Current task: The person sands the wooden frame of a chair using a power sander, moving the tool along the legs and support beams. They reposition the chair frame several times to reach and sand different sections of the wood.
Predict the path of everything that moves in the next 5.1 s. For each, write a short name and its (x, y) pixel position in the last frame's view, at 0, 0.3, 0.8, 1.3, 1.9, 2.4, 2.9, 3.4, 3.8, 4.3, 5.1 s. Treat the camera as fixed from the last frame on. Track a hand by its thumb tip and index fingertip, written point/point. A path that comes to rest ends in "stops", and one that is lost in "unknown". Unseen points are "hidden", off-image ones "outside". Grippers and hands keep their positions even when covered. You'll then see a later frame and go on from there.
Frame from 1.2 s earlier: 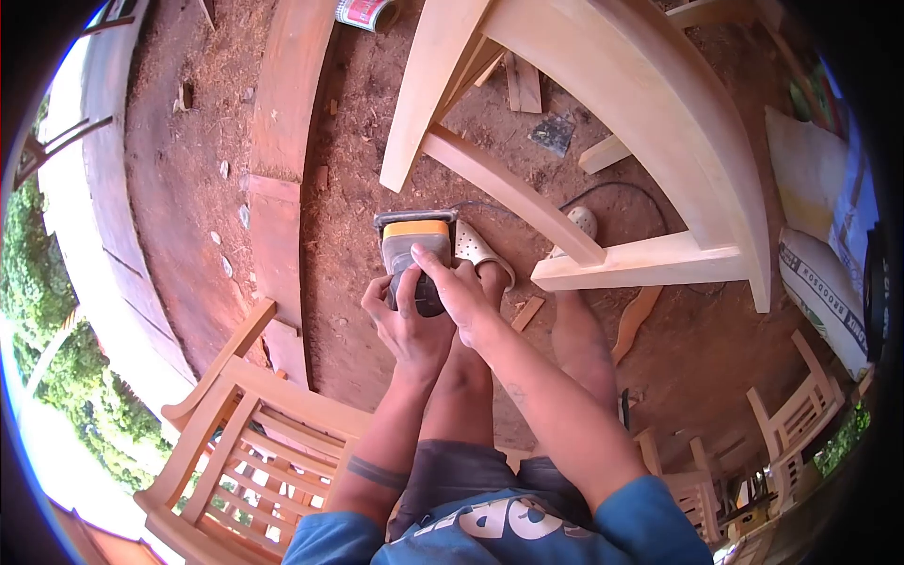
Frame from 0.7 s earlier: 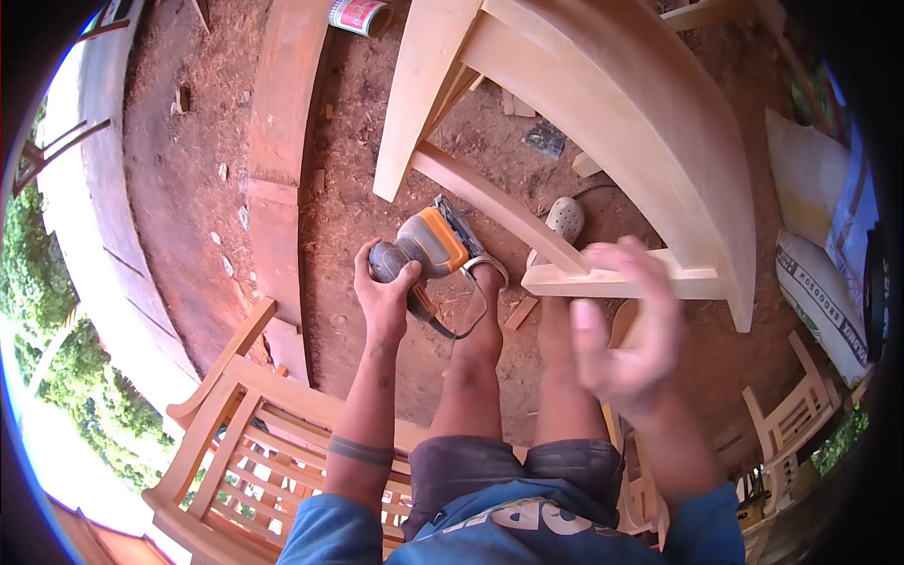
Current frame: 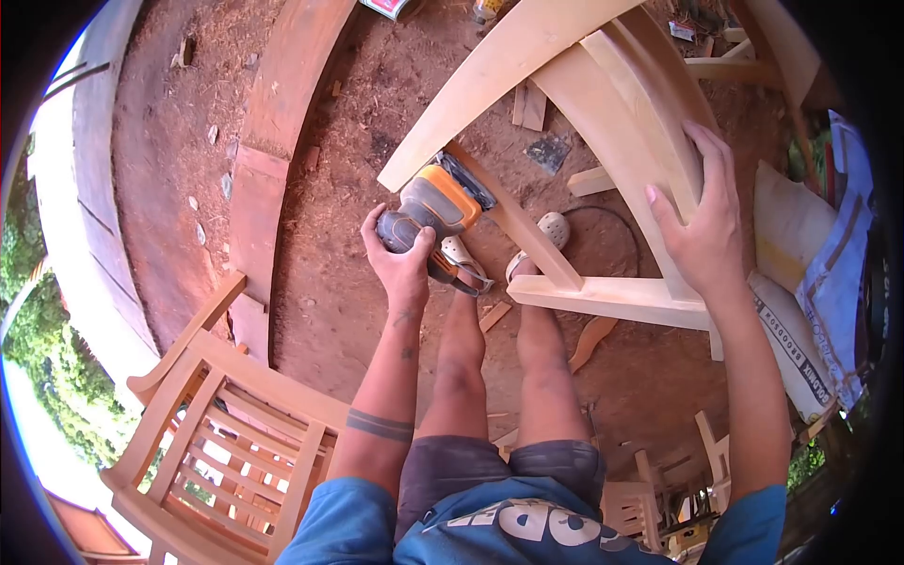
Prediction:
orange and grey power sander: (435, 206) (438, 200) (436, 203) (428, 235) (428, 214) (427, 203) (427, 205) (430, 201) (429, 209) (422, 212) (427, 206)
left hand: (428, 228)/(387, 208) (430, 224)/(387, 204) (426, 223)/(385, 206) (438, 261)/(384, 249) (459, 270)/(457, 236) (467, 249)/(460, 225) (472, 244)/(461, 217) (475, 240)/(468, 215) (472, 240)/(460, 218) (466, 242)/(452, 221) (477, 238)/(467, 215)
right hand: (662, 185)/(688, 121) (663, 184)/(688, 122) (666, 184)/(692, 126) (526, 292)/(543, 249) (452, 221)/(422, 236) (456, 204)/(430, 220) (456, 200)/(431, 213) (457, 197)/(433, 203) (455, 199)/(437, 202) (446, 205)/(429, 206) (454, 205)/(432, 204)

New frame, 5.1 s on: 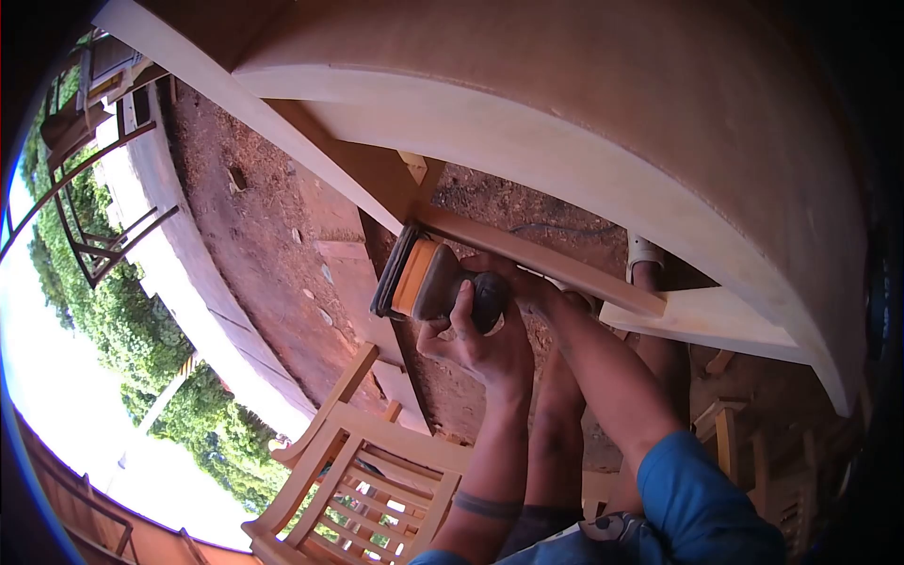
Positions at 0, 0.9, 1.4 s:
orange and grey power sander: (432, 281) (436, 284) (449, 308)
left hand: (504, 294)/(462, 285) (505, 295)/(464, 284) (496, 323)/(457, 307)
right hand: (468, 264)/(453, 268) (465, 262)/(455, 265) (468, 289)/(459, 310)

